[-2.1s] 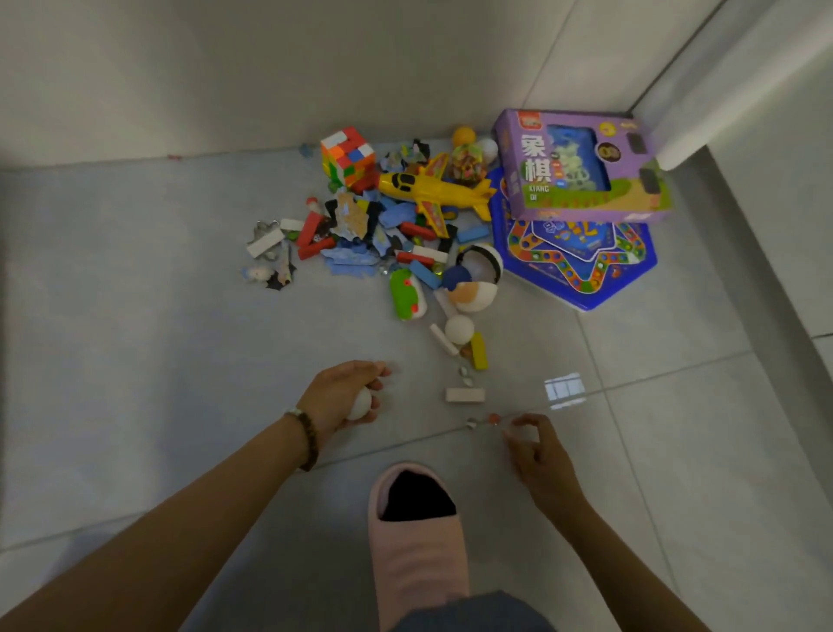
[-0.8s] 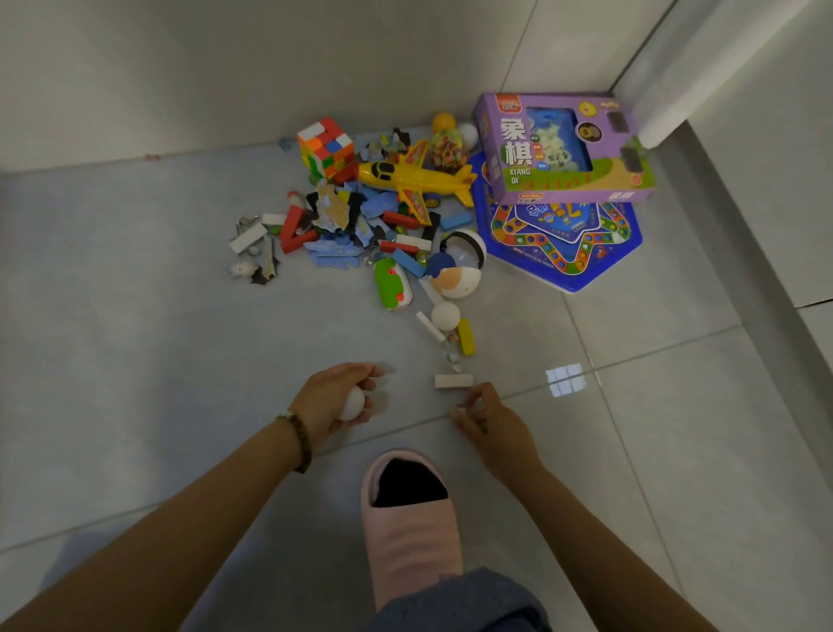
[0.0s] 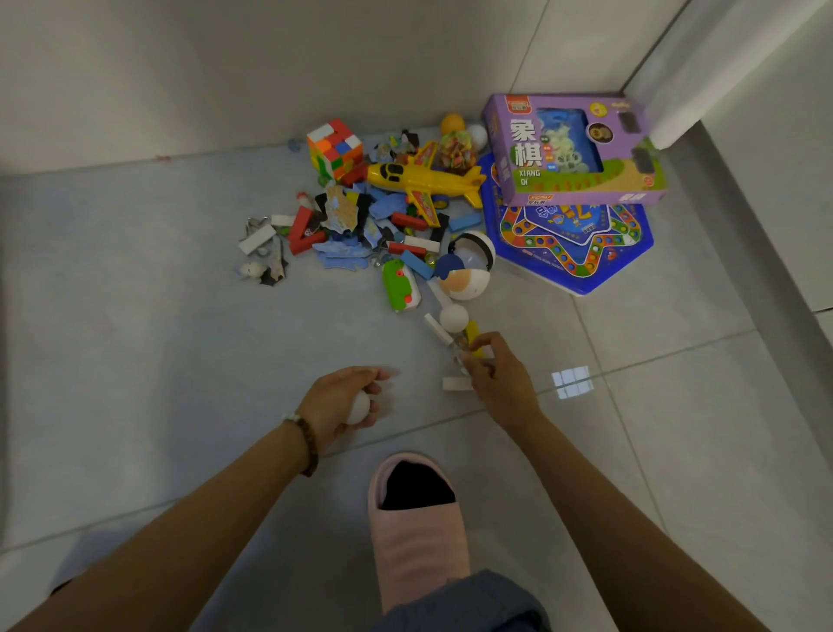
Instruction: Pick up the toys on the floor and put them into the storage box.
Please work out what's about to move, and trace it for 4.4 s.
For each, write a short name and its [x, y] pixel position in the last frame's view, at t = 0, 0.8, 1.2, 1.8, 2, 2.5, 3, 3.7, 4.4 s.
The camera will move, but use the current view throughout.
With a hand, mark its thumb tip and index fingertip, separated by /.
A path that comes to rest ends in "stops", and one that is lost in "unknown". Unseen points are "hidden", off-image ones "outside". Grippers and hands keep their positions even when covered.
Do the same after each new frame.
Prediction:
white ping-pong ball: [358, 408] [347, 404] [343, 404] outside hidden outside hidden hidden hidden
pale wooden block: [458, 383] [458, 383] [458, 383] hidden hidden hidden hidden [463, 375] [399, 370]
small whitish game pieces: [461, 365] hidden hidden [149, 199] outside hidden hidden hidden hidden
left hand: [373, 368]/[388, 375] [359, 365]/[375, 370] [354, 367]/[369, 372] outside outside outside unknown
right hand: [462, 350]/[469, 351] [454, 351]/[458, 326] [451, 350]/[457, 334] [104, 158]/[92, 187] outside outside outside [441, 384]/[478, 363] [452, 342]/[468, 326]

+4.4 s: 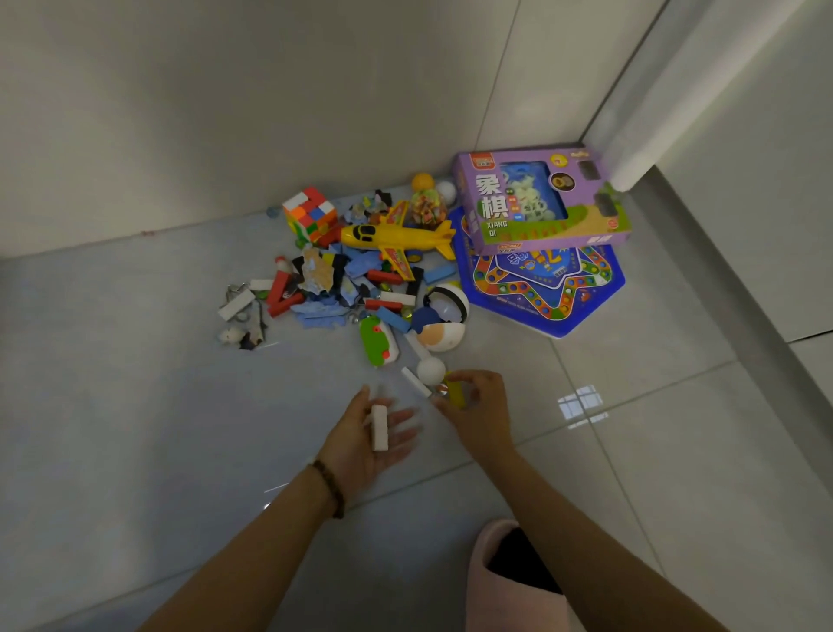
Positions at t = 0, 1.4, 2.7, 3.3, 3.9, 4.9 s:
white ping-pong ball: [431, 370] [426, 374] [336, 414] [332, 422] [332, 428] [311, 380]
pale wooden block: [380, 427] [369, 425] [337, 437] [331, 445] [332, 451] hidden
yellow block: [456, 392] [354, 425] [317, 434] [311, 442] [311, 448] [291, 396]
white block: [415, 382] [415, 382] [404, 375] [406, 411] [414, 408] hidden
white block: [416, 345] [416, 345] [416, 345] [421, 389] [432, 396] [413, 312]
left hand: [369, 384]/[400, 402] [347, 384]/[388, 397] [328, 373]/[347, 391] [325, 383]/[342, 400] [327, 389]/[346, 405] [302, 338]/[322, 352]
right hand: [431, 395]/[447, 377] [421, 373]/[448, 363] [390, 377]/[407, 350] [422, 397]/[424, 382] [405, 427]/[412, 403] [379, 323]/[393, 319]

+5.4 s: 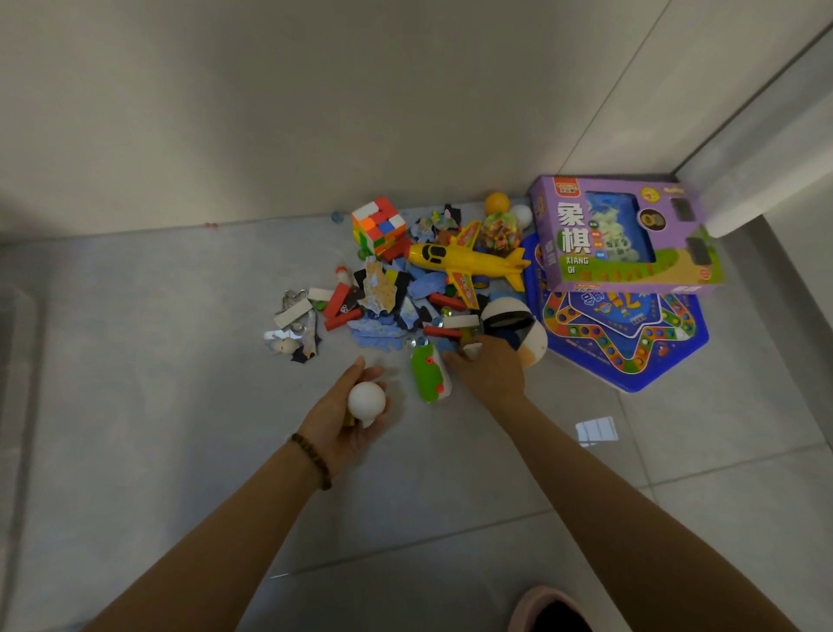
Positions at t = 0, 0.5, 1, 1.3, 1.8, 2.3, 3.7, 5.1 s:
white ping-pong ball: [366, 400] [364, 402] [363, 406] [350, 396] outside outside stops
yellow block: [349, 418] [345, 421] [342, 426] [324, 419] hidden hidden hidden hidden
white block: [472, 351] [482, 332] [461, 333] [469, 328] outside hidden hidden hidden
blue block: hidden [464, 356] [455, 335] [455, 330] outside hidden hidden hidden
red block: [441, 332] [441, 332] [442, 324] [438, 313] outside hidden hidden hidden
small white figurine: [284, 345] [284, 345] [284, 345] [284, 345] hidden hidden [272, 351] [219, 369]
left hand: [367, 359]/[386, 375] [364, 363]/[380, 378] [361, 367]/[377, 383] [338, 357]/[358, 371] outside outside [293, 352]/[279, 343] [193, 348]/[230, 344]
right hand: [447, 348]/[462, 356] [444, 329]/[453, 319] [435, 330]/[454, 323] [431, 325]/[443, 326] outside outside [331, 323]/[332, 317] [291, 362]/[294, 340]

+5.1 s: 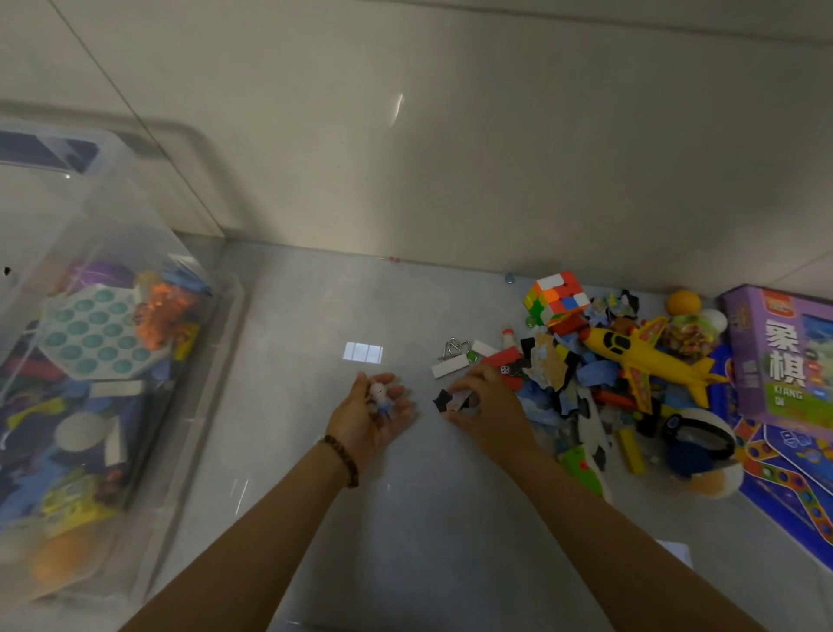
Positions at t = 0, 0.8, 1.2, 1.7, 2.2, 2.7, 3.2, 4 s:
small white figurine: [380, 399] [392, 391] [373, 395] [368, 391] [350, 391] [140, 397] outside hidden
black and white puzzle piece: [453, 400] [403, 402] [388, 405] [382, 402] [364, 402] [188, 249] hidden hidden
white block: [450, 365] [452, 365] [448, 371] [448, 380] [451, 373] [300, 233] hidden hidden
metal ring puzzle: [456, 348] [456, 348] [443, 357] [445, 370] [390, 318] [263, 198] hidden hidden
left hand: [366, 373]/[399, 380] [379, 371]/[417, 373] [362, 375]/[398, 376] [357, 371]/[394, 373] [338, 370]/[374, 370] [187, 215]/[196, 198] outside [455, 292]/[428, 284]
right hand: [442, 411]/[449, 389] [441, 361]/[445, 347] [433, 374]/[445, 354] [440, 381]/[448, 375] [446, 406]/[454, 390] [259, 188]/[244, 210] outside [613, 361]/[631, 338]

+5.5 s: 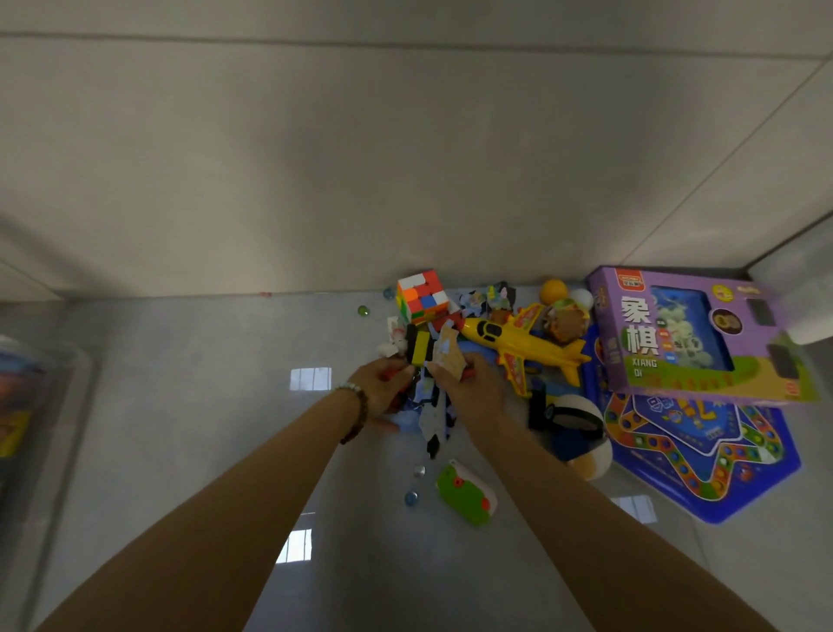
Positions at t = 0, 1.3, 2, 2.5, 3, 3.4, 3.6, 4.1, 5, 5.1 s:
bunch of puzzle pieces and blocks: [428, 367] [362, 349] outside outside hidden hidden hidden hidden hidden hidden
small dark blue bead: hidden [393, 456] [393, 456] [393, 456] [247, 550] hidden hidden hidden hidden hidden
blue glass marble: [411, 498] [411, 498] [411, 498] [411, 498] [411, 498] [291, 585] hidden hidden hidden hidden
green glass marble: hidden hidden hidden [343, 434] [343, 434] [343, 434] [343, 434] [344, 475] hidden hidden
left hand: [412, 364]/[408, 364] [352, 353]/[344, 315] outside outside [266, 569]/[268, 536] [201, 614]/[179, 619] [193, 619]/[203, 621] [320, 497]/[298, 520] [434, 593]/outside [451, 593]/outside
right hand: [431, 362]/[448, 367] [362, 329]/[362, 337] outside [210, 336]/[232, 306] [330, 522]/[332, 495] outside/[263, 607] [248, 619]/[256, 611] [435, 515]/[423, 520] outside outside

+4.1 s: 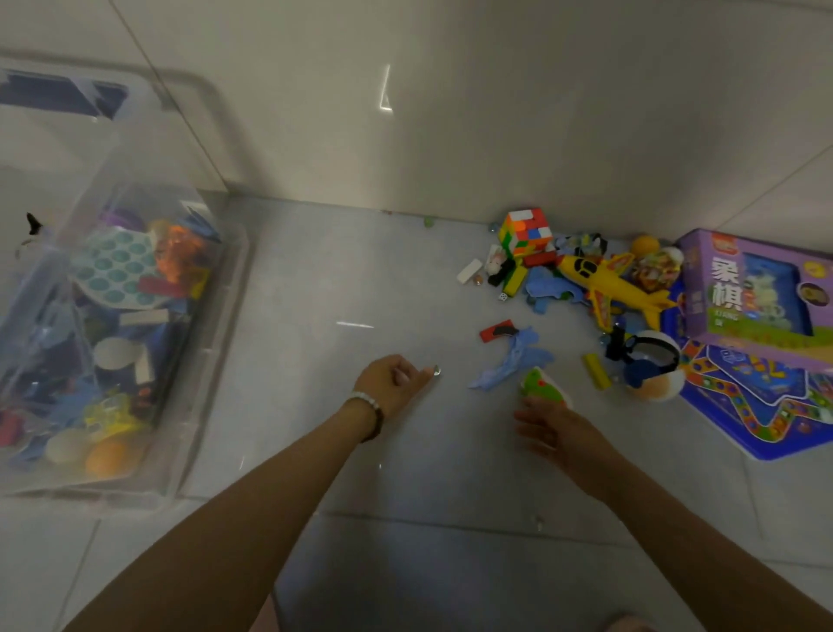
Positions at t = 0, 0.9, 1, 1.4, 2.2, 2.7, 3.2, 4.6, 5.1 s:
green and white toy: [544, 390] [544, 390] [544, 390] [544, 390] [544, 390] [544, 390] [544, 390] [551, 396] [560, 396]
clear glass marble: [539, 524] [614, 576] [620, 571] hidden hidden hidden hidden hidden hidden
yellow block: [597, 370] [597, 370] [597, 370] [597, 370] [597, 370] [597, 370] [597, 370] [596, 370] [575, 359]
left hand: [434, 368]/[414, 383] [522, 452]/[502, 476] [537, 454]/[519, 476] [611, 474]/[607, 522] outside outside [826, 447]/[796, 471] [555, 355]/[559, 377] [565, 332]/[590, 363]
right hand: [528, 398]/[515, 402] [558, 571]/[563, 548] [570, 553]/[573, 545] [750, 561]/[760, 581] outside outside outside [601, 378]/[608, 369] [587, 372]/[587, 367]

